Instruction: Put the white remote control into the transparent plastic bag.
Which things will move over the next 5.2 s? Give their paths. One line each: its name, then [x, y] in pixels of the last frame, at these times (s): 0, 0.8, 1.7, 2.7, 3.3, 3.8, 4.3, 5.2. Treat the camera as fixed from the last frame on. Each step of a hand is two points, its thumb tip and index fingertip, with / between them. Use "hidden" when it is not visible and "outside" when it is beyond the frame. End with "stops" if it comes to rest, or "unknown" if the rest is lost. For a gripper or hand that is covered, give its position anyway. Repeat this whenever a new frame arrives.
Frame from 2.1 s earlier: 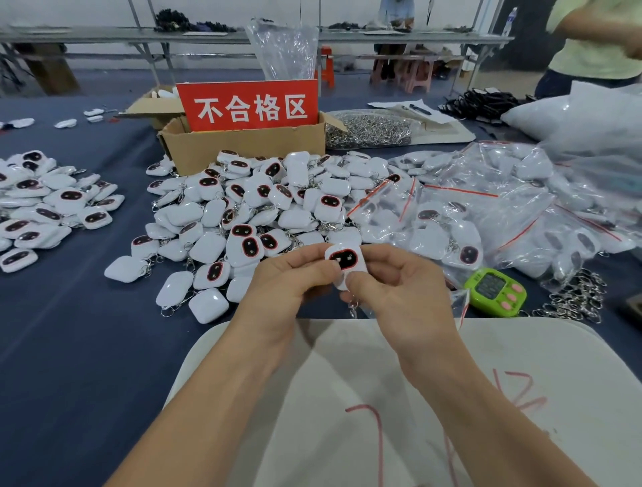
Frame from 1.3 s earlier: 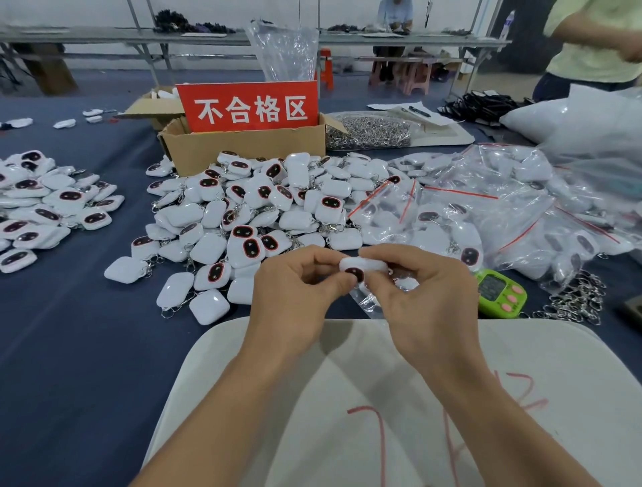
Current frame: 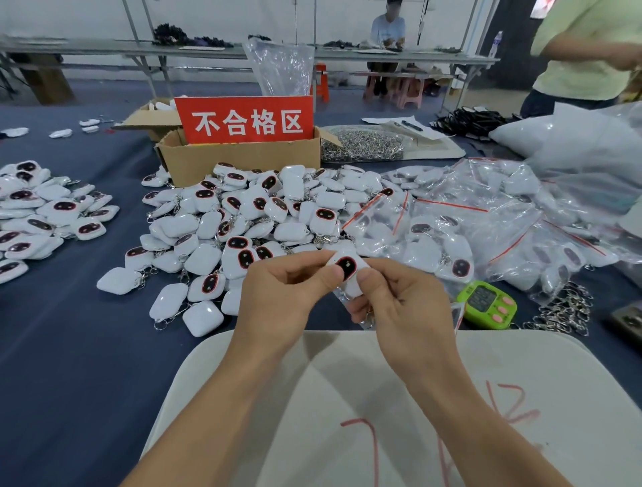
white remote control with keychain: [348, 271] [416, 281] [408, 288] hidden hidden hidden hidden hidden
white remote control with keychain: hidden [298, 276] [298, 276] [333, 282] [357, 287] [351, 294] [352, 293] [353, 281]
transparent zip bag with red seal: [453, 313] [392, 294] [399, 289] [421, 288] stops
left hand: [341, 262]/[348, 256] [400, 309]/[393, 321] [392, 283]/[397, 280] [330, 248]/[338, 265] [347, 280]/[367, 269] [348, 285]/[366, 276] [348, 282]/[362, 277] [347, 284]/[354, 251]
right hand: [363, 269]/[345, 273] [424, 263]/[417, 262] [423, 273]/[434, 271] [338, 290]/[332, 270] [356, 285]/[339, 280] [350, 296]/[330, 291] [342, 318]/[325, 303] [358, 286]/[352, 269]

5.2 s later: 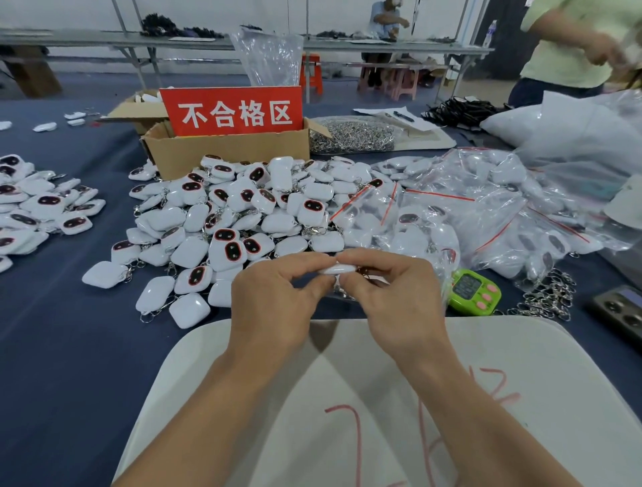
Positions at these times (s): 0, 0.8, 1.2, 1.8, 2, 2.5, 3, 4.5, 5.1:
white remote control with keychain: [338, 270] [331, 266] [336, 264] [448, 260] [444, 263] [392, 287] hidden hidden hidden
transparent zip bag with red seal: [426, 269] [426, 269] [412, 275] [393, 282] [390, 281] [364, 277] [323, 270] [339, 287] [366, 325]
left hand: [332, 274]/[337, 240] [345, 281]/[342, 253] [338, 258]/[344, 272] [377, 298]/[376, 283] [406, 316]/[398, 285] [404, 299]/[386, 299] [375, 291]/[392, 280] [265, 283]/[273, 258] [254, 257]/[264, 277]
right hand: [344, 276]/[337, 259] [346, 266]/[345, 271] [336, 274]/[341, 270] [456, 250]/[465, 259] [459, 256]/[482, 280] [393, 294]/[402, 298] [372, 283]/[387, 294] [372, 303]/[330, 275] [391, 273]/[364, 267]

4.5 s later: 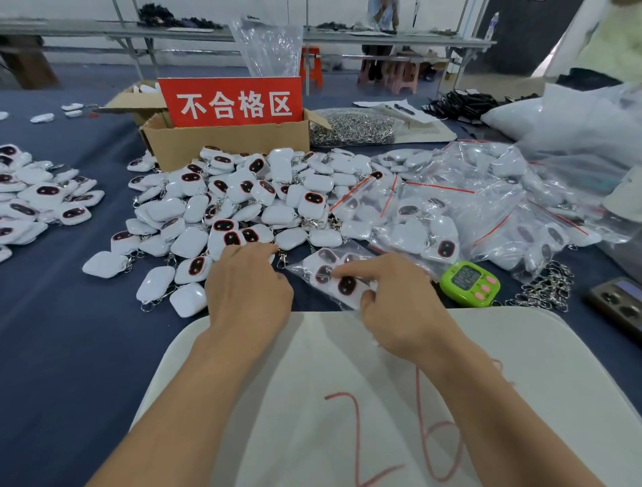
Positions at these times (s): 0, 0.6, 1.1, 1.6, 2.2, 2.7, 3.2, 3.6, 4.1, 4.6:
white remote control with keychain: hidden hidden [336, 261] [352, 266] [343, 269] [349, 263] [347, 258] [351, 250] [351, 245] [398, 243]
transparent zip bag with red seal: [339, 276] [366, 314] [366, 314] [366, 314] [366, 314] [366, 314] [366, 314] [366, 314] [366, 314] [361, 274]
left hand: [265, 273]/[273, 248] [254, 248]/[264, 267] [330, 244]/[337, 229] [336, 250]/[355, 243] [344, 263]/[350, 252] [345, 263]/[353, 250] [337, 269]/[338, 243] [356, 259]/[350, 227] [325, 228]/[337, 267] [386, 315]/[387, 319]
right hand: [371, 293]/[330, 266] [391, 263]/[364, 256] [340, 282]/[329, 247] [352, 265]/[327, 260] [336, 290]/[318, 275] [342, 285]/[330, 274] [370, 263]/[359, 252] [377, 250]/[365, 242] [367, 249]/[370, 262] [414, 247]/[422, 261]

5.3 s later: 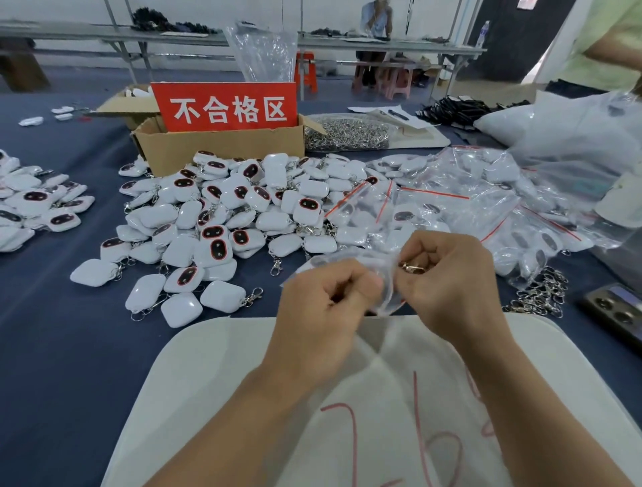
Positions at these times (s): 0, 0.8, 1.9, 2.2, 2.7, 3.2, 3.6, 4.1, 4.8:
white remote control with keychain: [284, 245] [284, 245] [284, 245] [288, 251] [288, 264] [329, 250] [368, 247] [356, 260] [352, 266]
transparent zip bag with red seal: [359, 273] [365, 287] [348, 291] [345, 294] [342, 291] [362, 308] stops
left hand: [379, 277]/[375, 303] [353, 293]/[346, 253] [284, 271]/[286, 240] [285, 272]/[293, 235] [287, 266]/[294, 245] [304, 233]/[324, 239] [324, 275]/[339, 261] [334, 258]/[340, 241] [345, 266]/[346, 265]
right hand: [393, 273]/[395, 267] [392, 263]/[381, 259] [373, 283]/[360, 274] [391, 273]/[366, 279] [379, 284]/[354, 290] [338, 263]/[341, 240] [363, 262]/[360, 256] [354, 258]/[355, 252] [354, 267]/[336, 259]

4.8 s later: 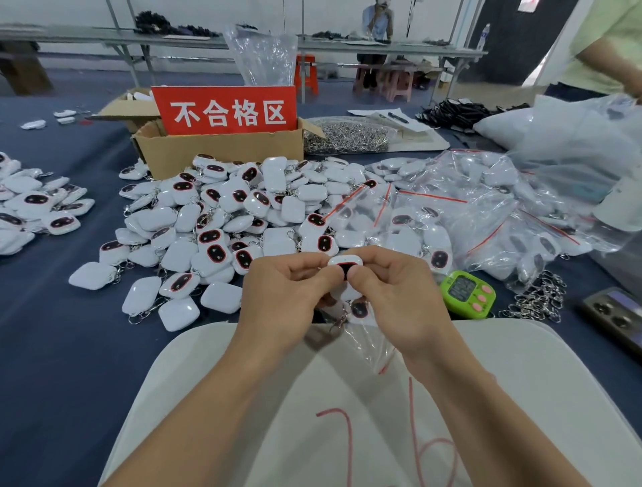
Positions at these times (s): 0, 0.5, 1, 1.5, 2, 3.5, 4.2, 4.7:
white remote control with keychain: [345, 273] [346, 270] [355, 264] [351, 268] [340, 273] [401, 255] [370, 277] hidden
transparent zip bag with red seal: [359, 313] [359, 313] [359, 313] [359, 313] [359, 313] [353, 293] [331, 281] [345, 292]
left hand: [342, 271]/[343, 269] [344, 267]/[343, 262] [341, 273]/[339, 261] [341, 277]/[351, 251] [315, 255]/[336, 253] [418, 341]/[373, 334] [374, 286]/[375, 305] [262, 249]/[272, 268]
right hand: [351, 271]/[333, 264] [345, 289]/[335, 262] [364, 270]/[353, 254] [359, 270]/[347, 254] [352, 268]/[344, 253] [412, 245]/[429, 275] [383, 289]/[391, 293] [394, 297]/[385, 300]

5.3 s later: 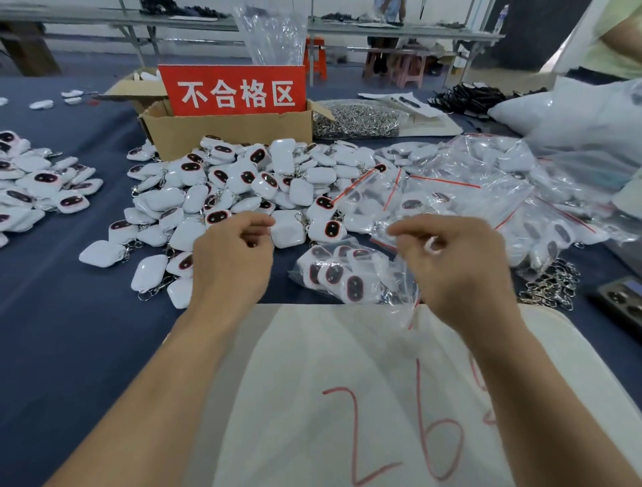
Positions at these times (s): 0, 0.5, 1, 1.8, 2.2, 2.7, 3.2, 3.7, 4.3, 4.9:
white remote control with keychain: [287, 229] [287, 229] [287, 229] [288, 215] [281, 222] [333, 257] [345, 244] [349, 267] [341, 262] [352, 254]
left hand: [258, 237]/[274, 223] [330, 262]/[332, 239] [281, 258]/[292, 222] [268, 198]/[275, 238] [253, 194]/[275, 224] [329, 226]/[335, 234] [336, 239]/[345, 238] [339, 262]/[354, 247] [345, 253]/[348, 248] [342, 271]/[354, 244]
right hand: [401, 235]/[387, 234] [394, 273]/[386, 282] [389, 265]/[363, 260] [410, 237]/[386, 233] [402, 232]/[387, 212] [328, 281]/[333, 226] [349, 247]/[340, 267] [353, 271]/[349, 284] [343, 276]/[333, 276] [348, 274]/[344, 268]

